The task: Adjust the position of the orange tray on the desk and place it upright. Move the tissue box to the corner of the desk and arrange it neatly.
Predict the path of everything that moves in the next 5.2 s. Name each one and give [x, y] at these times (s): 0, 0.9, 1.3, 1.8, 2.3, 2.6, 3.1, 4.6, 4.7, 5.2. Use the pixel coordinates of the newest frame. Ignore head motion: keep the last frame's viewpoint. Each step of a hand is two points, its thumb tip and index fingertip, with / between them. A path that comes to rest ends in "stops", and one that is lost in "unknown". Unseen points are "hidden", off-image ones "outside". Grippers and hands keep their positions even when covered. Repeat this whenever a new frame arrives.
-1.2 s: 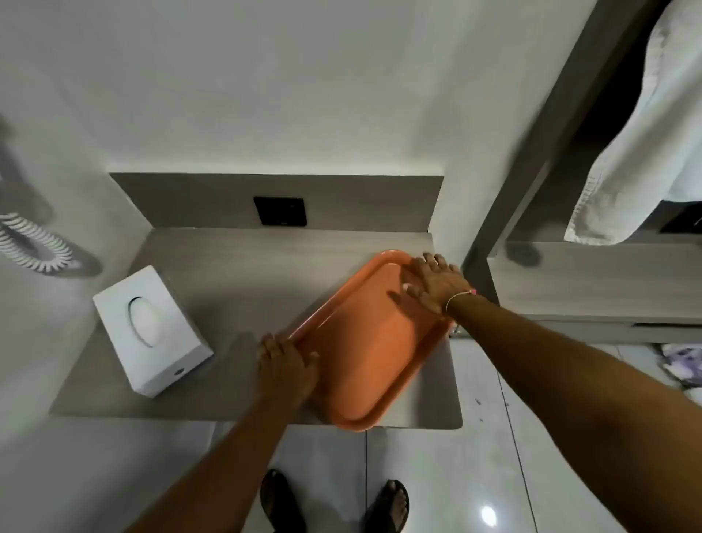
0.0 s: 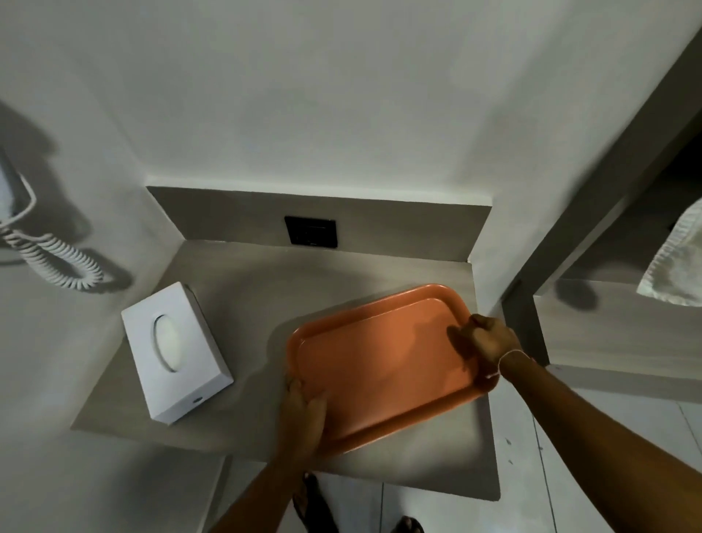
orange plastic tray: [388, 366] [356, 312] [354, 309] [356, 293] stops
white tissue box: [174, 351] [174, 351] [174, 351] [174, 351] [174, 351] [174, 351] [174, 350] [163, 279] [159, 279] [165, 273]
left hand: [330, 391]/[311, 375] [295, 303]/[293, 291] [312, 379]/[301, 344] [309, 354]/[303, 320] [280, 340]/[275, 307] [175, 349]/[158, 333] [154, 365]/[128, 351] [154, 330]/[137, 313] [153, 365]/[139, 350] [158, 384]/[141, 368]
right hand: [453, 326]/[457, 330] [431, 313]/[430, 313] [369, 380]/[393, 350] [370, 362]/[392, 332] [347, 347]/[372, 315] [241, 341]/[253, 303] [185, 348]/[194, 313] [179, 326]/[182, 290] [175, 354]/[167, 319] [197, 356]/[167, 323]

